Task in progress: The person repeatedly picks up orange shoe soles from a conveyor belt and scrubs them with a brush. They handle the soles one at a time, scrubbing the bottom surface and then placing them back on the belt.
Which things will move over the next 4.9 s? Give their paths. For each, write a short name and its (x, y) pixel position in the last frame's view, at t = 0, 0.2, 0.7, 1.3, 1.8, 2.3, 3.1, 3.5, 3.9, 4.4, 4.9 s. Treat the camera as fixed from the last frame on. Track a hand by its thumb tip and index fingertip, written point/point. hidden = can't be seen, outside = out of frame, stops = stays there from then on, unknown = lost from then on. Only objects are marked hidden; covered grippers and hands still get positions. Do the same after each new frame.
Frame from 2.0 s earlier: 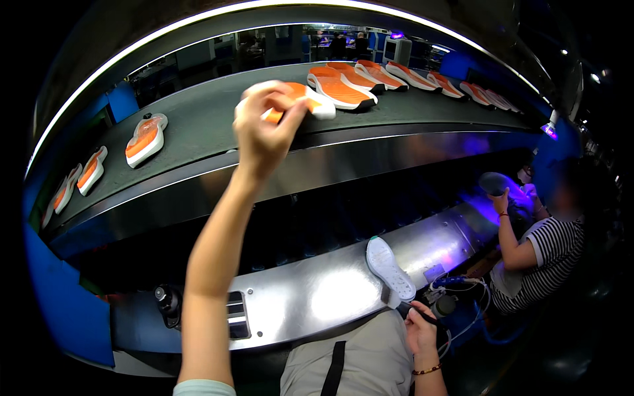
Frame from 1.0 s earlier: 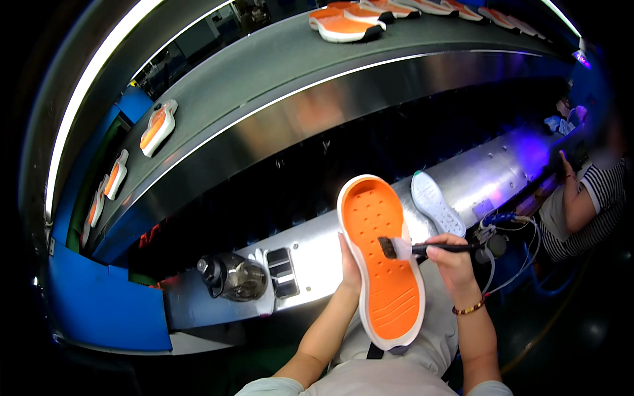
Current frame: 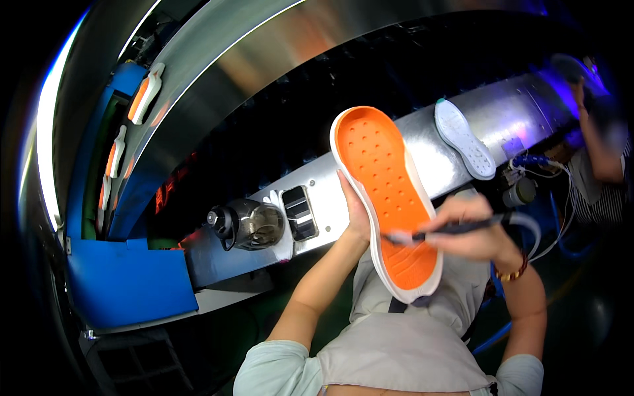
orange and white shoe sole: (388, 203) (413, 207) (391, 191) (356, 163) (353, 153) (404, 117) (409, 119) (445, 150) (440, 208) (424, 195) (427, 190)
black-handled brush with hose: (441, 232) (434, 171) (446, 224) (461, 234) (459, 247) (443, 223) (449, 214) (453, 217) (481, 243) (481, 226) (454, 183)
left hand: (334, 174)/(383, 157) (352, 173)/(403, 152) (330, 170)/(374, 141) (286, 167)/(317, 124) (280, 143)/(317, 105) (325, 187)/(377, 150) (342, 154)/(384, 127) (381, 150)/(414, 147) (403, 185)/(417, 196) (357, 176)/(380, 179) (382, 157)/(427, 163)
right hand: (433, 236)/(428, 226) (432, 181)/(426, 168) (434, 232)/(428, 217) (450, 240)/(444, 230) (455, 256)/(451, 246) (450, 230)/(449, 215) (446, 226)/(442, 213) (452, 232)/(448, 218) (470, 249)/(462, 243) (480, 233)/(474, 225) (451, 186)/(448, 177)

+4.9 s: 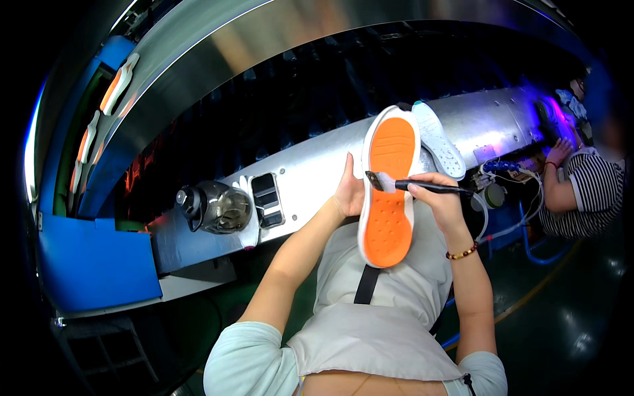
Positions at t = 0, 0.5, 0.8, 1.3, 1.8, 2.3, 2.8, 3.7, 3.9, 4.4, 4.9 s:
orange and white shoe sole: (389, 188) (395, 187) (362, 174) (380, 179) (341, 148) (335, 134) (340, 131) (402, 209) (395, 217) (380, 228) (366, 221)
black-handled brush with hose: (416, 185) (429, 142) (406, 243) (421, 199) (418, 231) (433, 218) (441, 222) (432, 232) (452, 239) (456, 234) (460, 213)
left hand: (346, 152)/(392, 162) (357, 158)/(397, 159) (324, 153)/(366, 148) (326, 154)/(376, 142) (284, 143)/(319, 110) (262, 132)/(300, 96) (266, 124)/(315, 92) (389, 176)/(399, 193) (388, 179)/(393, 199) (354, 194)/(361, 208) (326, 196)/(337, 207)
right hand: (413, 188)/(411, 179) (420, 143)/(419, 137) (392, 231)/(391, 224) (411, 204)/(405, 190) (411, 234)/(406, 226) (426, 231)/(424, 219) (439, 240)/(436, 226) (432, 245)/(423, 237) (446, 249)/(437, 242) (452, 246)/(444, 237) (458, 226)/(453, 217)

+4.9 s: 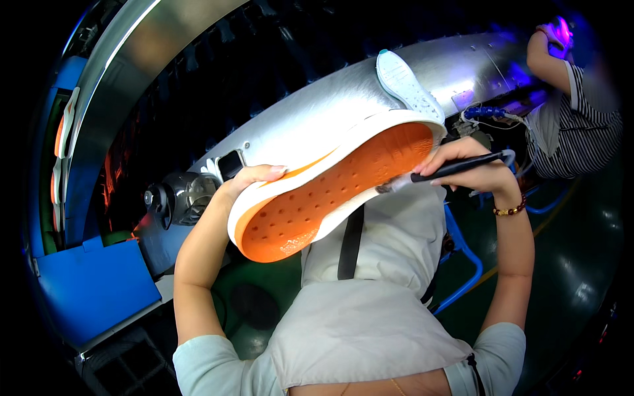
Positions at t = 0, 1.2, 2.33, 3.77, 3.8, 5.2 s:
orange and white shoe sole: (335, 188) (76, 79) (58, 115) stops
orange and white shoe sole: hidden outside (312, 166) (328, 151) (327, 151) (282, 70)
black-handled brush with hose: (438, 172) (406, 139) (428, 160) (371, 142) (364, 157) (360, 184)
left hand: (282, 170)/(300, 178) (79, 66)/(102, 32) (265, 145)/(318, 124) (250, 131)/(307, 94) (245, 133)/(300, 95) (207, 176)/(270, 91)
right hand: (437, 187)/(430, 176) (418, 142)/(414, 134) (437, 165)/(432, 146) (366, 151)/(357, 139) (363, 167)/(355, 153) (380, 192)/(375, 174)

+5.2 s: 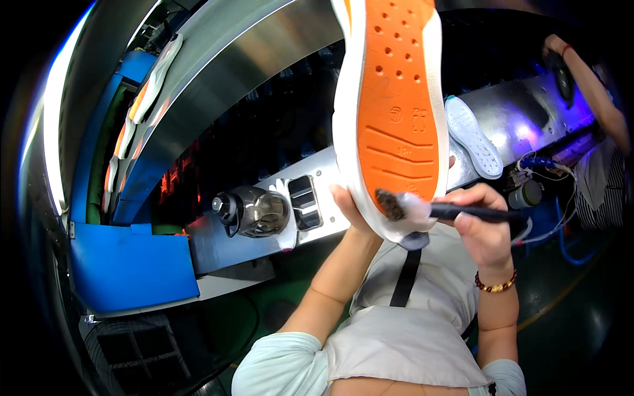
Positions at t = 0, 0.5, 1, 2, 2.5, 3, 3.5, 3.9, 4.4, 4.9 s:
orange and white shoe sole: (394, 104) (394, 109) (402, 110) (421, 219) (414, 204) (404, 175) (388, 170) (414, 188) (379, 160) (349, 146)
black-handled brush with hose: (446, 211) (438, 221) (440, 226) (482, 252) (478, 223) (456, 169) (434, 238) (444, 183) (458, 201) (456, 254)
left hand: (316, 182)/(375, 121) (325, 156)/(369, 119) (323, 139)/(364, 110) (393, 182)/(410, 196) (353, 176)/(382, 177) (370, 145)/(425, 144) (350, 151)/(396, 138) (359, 162)/(424, 148) (322, 151)/(377, 116) (286, 144)/(351, 92)
right hand: (461, 219)/(459, 204) (442, 231)/(441, 216) (444, 237)/(440, 222) (466, 252)/(459, 250) (475, 233)/(471, 224) (453, 171)/(451, 161) (425, 226)/(424, 221) (437, 188)/(432, 173) (452, 222)/(450, 209) (454, 256)/(450, 244)

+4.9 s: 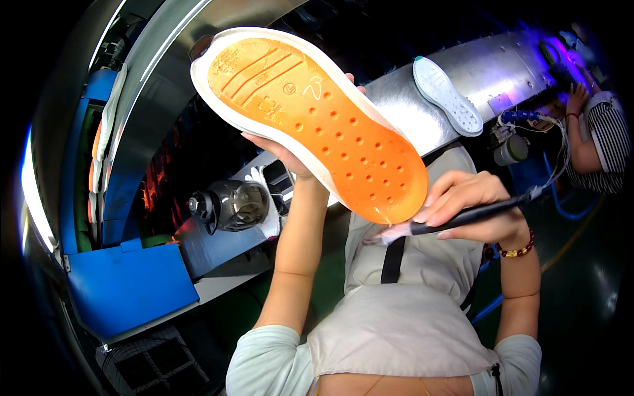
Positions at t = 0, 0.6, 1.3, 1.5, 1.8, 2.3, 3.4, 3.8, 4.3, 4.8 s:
orange and white shoe sole: (312, 124) (356, 99) (404, 180) (398, 197) (393, 204) (376, 208) (111, 82) (117, 92) stops
black-handled brush with hose: (441, 223) (435, 178) (432, 228) (447, 217) (457, 212) (480, 206) (455, 135) (472, 137) (459, 137) (453, 138)
left hand: (245, 133)/(306, 68) (282, 149)/(336, 103) (386, 156)/(403, 164) (381, 166)/(397, 174) (361, 176)/(376, 181) (317, 172)/(342, 176) (109, 118)/(121, 69) outside outside outside
right hand: (439, 224)/(432, 212) (438, 198)/(435, 178) (441, 237)/(430, 232) (455, 234)/(445, 230) (462, 228)/(456, 220) (479, 218)/(470, 209) (468, 134)/(459, 126) (478, 136)/(470, 130) (467, 137)/(459, 131) (460, 138)/(453, 132)

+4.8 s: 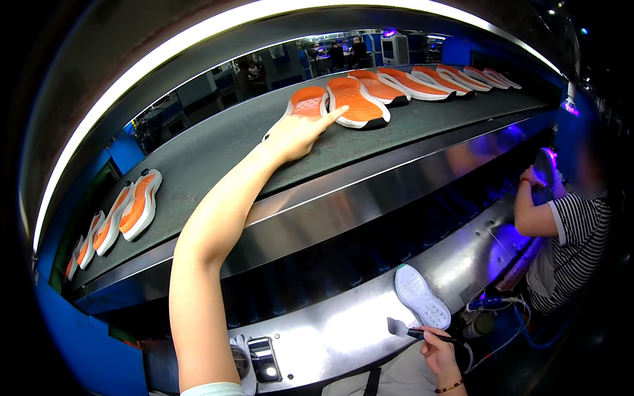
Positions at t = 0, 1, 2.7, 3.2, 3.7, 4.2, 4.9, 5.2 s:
orange and white shoe sole: (300, 111) (297, 269) (270, 114) (287, 116) (301, 115) (309, 111) (380, 91) hidden
black-handled brush with hose: (421, 334) (456, 326) (394, 307) (400, 306) (402, 304) (402, 302) (401, 301) (394, 305)
left hand: (308, 135)/(339, 108) (299, 341)/(297, 297) (238, 122)/(253, 125) (237, 128)/(254, 125) (250, 124)/(266, 122) (257, 120)/(275, 118) (323, 85)/(340, 89) unknown
right hand: (427, 333)/(421, 328) (461, 330)/(459, 320) (384, 325)/(389, 310) (389, 324)/(388, 317) (390, 320)/(391, 315) (393, 320)/(392, 313) (393, 319)/(391, 310) (389, 323)/(387, 313)

